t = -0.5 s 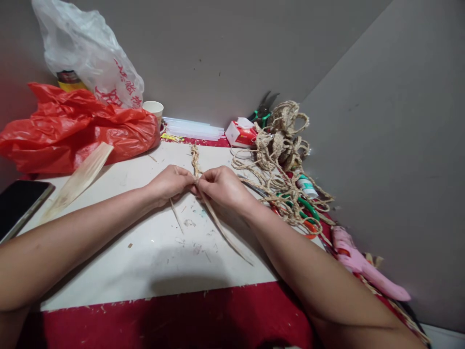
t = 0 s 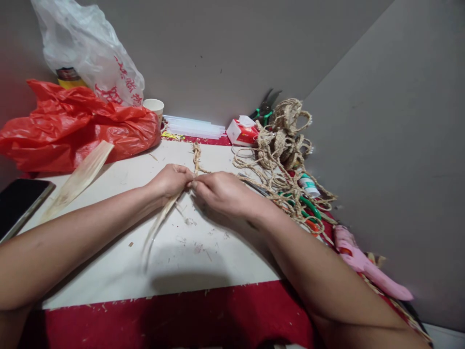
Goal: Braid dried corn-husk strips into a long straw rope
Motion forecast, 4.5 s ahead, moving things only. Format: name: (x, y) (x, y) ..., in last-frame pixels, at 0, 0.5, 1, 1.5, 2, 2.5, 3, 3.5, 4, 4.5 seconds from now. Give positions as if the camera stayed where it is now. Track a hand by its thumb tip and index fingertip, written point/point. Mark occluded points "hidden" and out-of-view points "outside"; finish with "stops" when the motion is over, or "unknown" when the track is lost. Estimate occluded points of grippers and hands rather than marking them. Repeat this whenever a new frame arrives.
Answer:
left hand: (196, 180)/(194, 183) (199, 176)/(195, 182) (201, 173)/(194, 182) (200, 171)/(195, 181) (199, 176)/(202, 183) (192, 189)/(191, 185) (196, 169)/(198, 173) (198, 182)/(199, 190) (198, 183)/(195, 189) (197, 182)/(193, 188)
right hand: (197, 182)/(200, 192) (196, 175)/(199, 189) (198, 180)/(200, 190) (197, 175)/(209, 184) (200, 175)/(202, 180) (196, 180)/(212, 182) (203, 178)/(205, 181) (199, 185)/(204, 191) (199, 189)/(206, 196) (199, 184)/(202, 195)

